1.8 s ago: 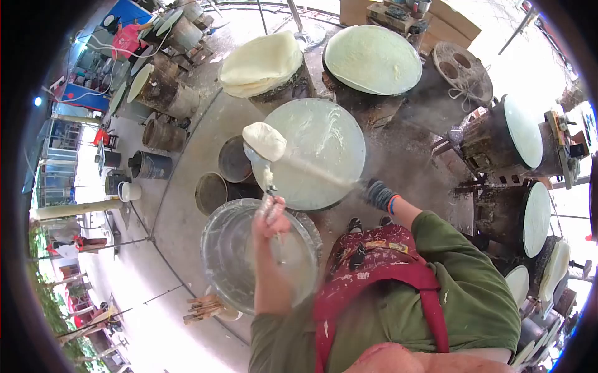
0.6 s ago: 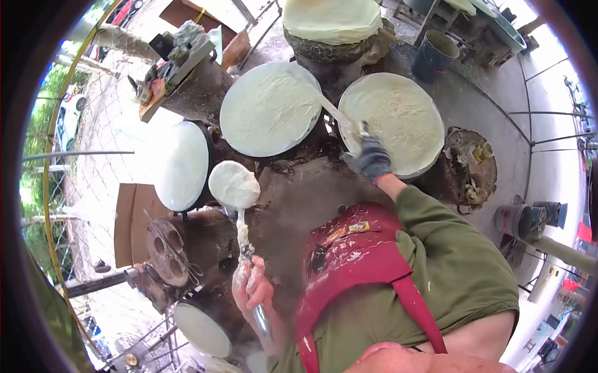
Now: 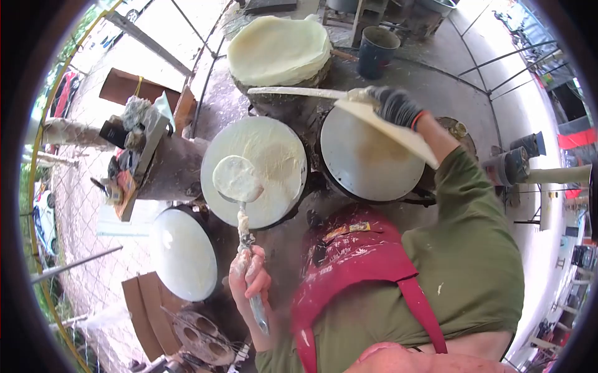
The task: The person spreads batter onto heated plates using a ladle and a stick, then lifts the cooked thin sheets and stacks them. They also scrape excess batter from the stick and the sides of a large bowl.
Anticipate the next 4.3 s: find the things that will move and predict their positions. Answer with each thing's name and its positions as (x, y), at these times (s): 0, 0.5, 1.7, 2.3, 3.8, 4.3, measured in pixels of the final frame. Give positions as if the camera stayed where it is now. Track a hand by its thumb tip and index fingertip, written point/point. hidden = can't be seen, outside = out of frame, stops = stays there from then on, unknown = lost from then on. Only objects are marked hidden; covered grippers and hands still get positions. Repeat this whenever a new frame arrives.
metal ladle: (243, 219) (199, 173) (398, 109) (348, 101) (340, 169) (346, 193)
long flat spreading stick: (304, 92) hidden (426, 91) (411, 136) (387, 138) (384, 141)
thin round pale sheet: (388, 131) (280, 14) (279, 51) stops
left hand: (240, 254)/(258, 251) (198, 204)/(212, 204) (403, 136)/(407, 144) (364, 131)/(353, 131) (363, 199)/(359, 202) (368, 218)/(365, 220)
right hand: (377, 108)/(366, 94) outside (434, 138)/(435, 130) (420, 173)/(419, 169) (416, 151)/(410, 150) (414, 144)/(408, 140)

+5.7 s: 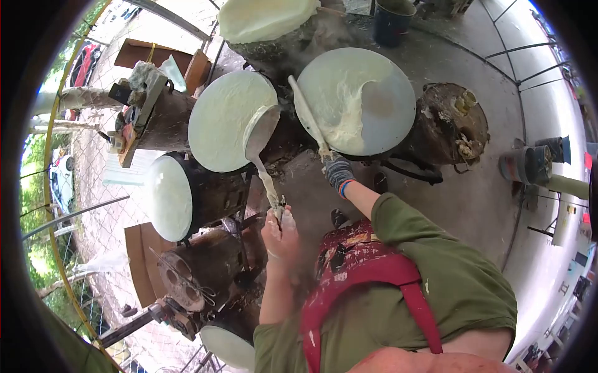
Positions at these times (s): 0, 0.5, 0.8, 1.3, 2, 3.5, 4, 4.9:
metal ladle: (263, 173) (267, 202) (298, 184) (328, 168) (346, 160) (316, 172) (204, 280) (180, 271)
long flat spreading stick: (309, 117) (339, 137) (380, 126) (391, 132) (417, 104) (411, 117) (297, 159) (268, 155)
left hand: (286, 213)/(289, 211) (289, 235)/(292, 234) (323, 219)/(326, 218) (353, 203)/(354, 202) (372, 190)/(371, 193) (312, 207)/(331, 204) (213, 293)/(221, 291) (190, 288)/(193, 282)
right hand: (324, 156)/(326, 160) (363, 172)/(371, 171) (393, 161)/(395, 159) (422, 149)/(420, 143) (427, 133)/(423, 130) (423, 156)/(423, 154) (343, 182)/(346, 170) (314, 150)/(313, 141)

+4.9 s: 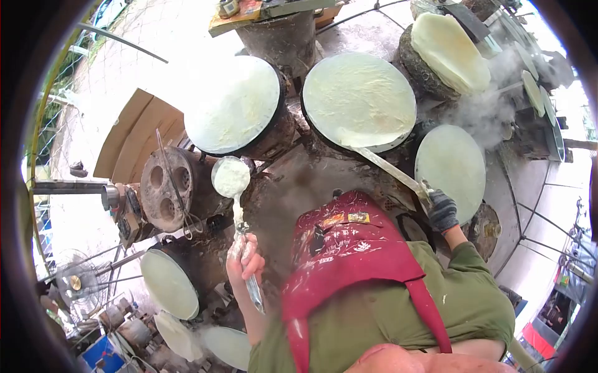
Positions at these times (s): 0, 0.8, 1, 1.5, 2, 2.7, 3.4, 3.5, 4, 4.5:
metal ladle: (238, 213) (213, 169) (200, 165) (192, 151) (212, 133) (282, 185) outside outside (313, 366) outside
long flat spreading stick: (385, 166) (305, 113) (271, 89) (316, 31) (430, 44) (516, 83) (268, 324) (285, 367) outside outside
thin round pale sheet: (360, 101) (360, 101) (359, 100) (369, 95) (441, 28) (448, 53) stops
left hand: (238, 240)/(251, 238) (208, 198)/(222, 198) (196, 194)/(207, 194) (186, 177)/(195, 178) (202, 159)/(216, 160) (277, 229)/(299, 223) outside outside (320, 367)/(321, 366) outside
right hand: (425, 199)/(428, 192) (321, 157)/(332, 147) (301, 129)/(313, 105) (364, 75)/(364, 63) outside (485, 89)/(489, 80) (320, 318)/(312, 312) (316, 359)/(308, 356) outside/(322, 372) outside

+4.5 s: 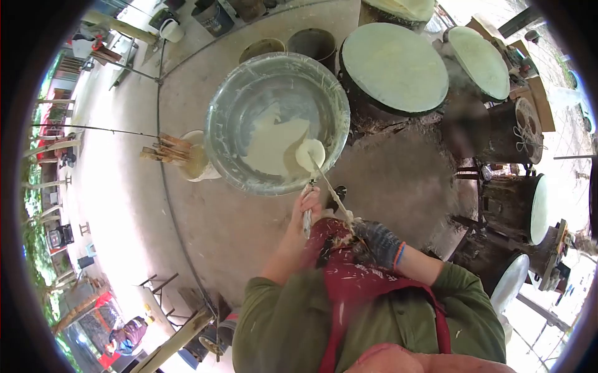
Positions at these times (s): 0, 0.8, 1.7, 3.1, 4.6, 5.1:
metal ladle: (310, 177) (174, 149) (538, 277) (551, 262) (536, 243) (532, 263)
long flat spreading stick: (330, 188) (412, 144) (484, 307) (509, 311) (511, 297) (515, 288)
left hand: (307, 187)/(315, 190) (160, 157)/(181, 156) (536, 268)/(533, 279) (543, 258)/(541, 257) (532, 245)/(529, 242) (532, 258)/(533, 255)
right hand: (353, 228)/(351, 230) (423, 247)/(418, 219) (460, 316)/(461, 314) (503, 309)/(500, 311) (500, 310)/(502, 308) (499, 307)/(499, 305)

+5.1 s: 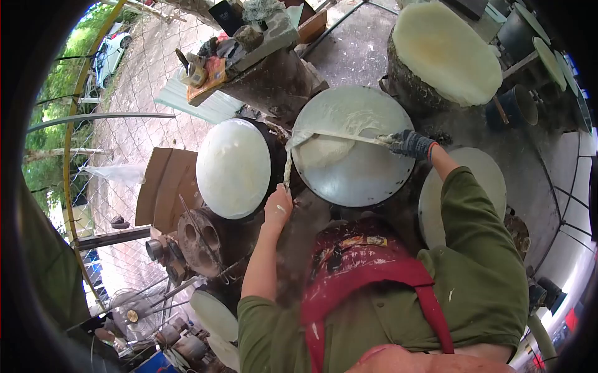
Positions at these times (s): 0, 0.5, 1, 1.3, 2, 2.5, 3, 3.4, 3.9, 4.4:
metal ladle: (289, 166) (305, 211) (239, 227) (272, 222) (322, 209) (329, 195) (339, 168) (339, 164) (316, 192) (237, 297)
long flat spreading stick: (346, 136) (357, 179) (354, 181) (358, 184) (375, 189) (349, 127) (396, 166) (371, 187) (382, 178) (333, 220)
left hand: (287, 191)/(282, 192) (295, 237)/(294, 235) (246, 248)/(248, 246) (274, 258)/(277, 253) (325, 246)/(325, 241) (330, 229)/(330, 227) (344, 188)/(344, 192) (342, 177)/(344, 180) (301, 206)/(304, 209) (246, 307)/(255, 311)
right hand: (394, 149)/(389, 143) (366, 225)/(356, 218) (347, 209)/(347, 209) (363, 221)/(369, 218) (389, 220)/(398, 215) (386, 177)/(393, 169) (408, 199)/(404, 200) (375, 219)/(372, 216) (402, 211)/(397, 209) (373, 244)/(369, 233)

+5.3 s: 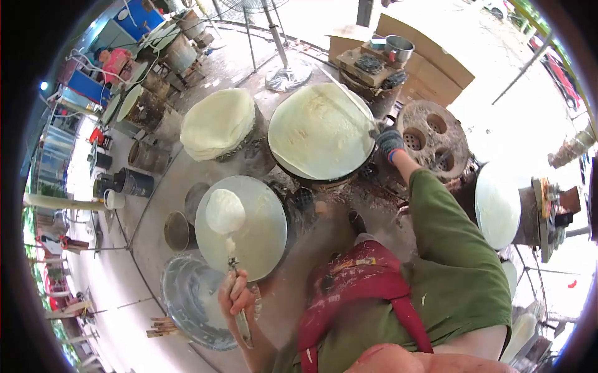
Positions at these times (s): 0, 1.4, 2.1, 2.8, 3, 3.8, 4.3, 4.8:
metal ladle: (231, 247) (165, 226) (200, 171) (318, 102) (268, 99) (259, 152) (266, 172) (275, 192)
long flat spreading stick: (353, 101) (171, 158) (216, 119) (359, 106) (343, 109) (339, 104) (312, 115) (312, 123)
thin round pale sheet: (321, 131) (201, 108) (218, 123) stops
left hand: (227, 276)/(239, 274) (171, 245)/(178, 239) (204, 195)/(214, 188) (328, 121)/(318, 120) (289, 116)/(278, 116) (271, 175)/(270, 181) (284, 194)/(284, 198) (290, 210)/(291, 215)
right hand: (370, 133)/(376, 126) (198, 130)/(194, 129) (237, 127)/(238, 119) (380, 135)/(383, 134) (361, 135)/(361, 135) (363, 129)/(363, 127) (349, 129)/(348, 130) (350, 115)/(350, 122)

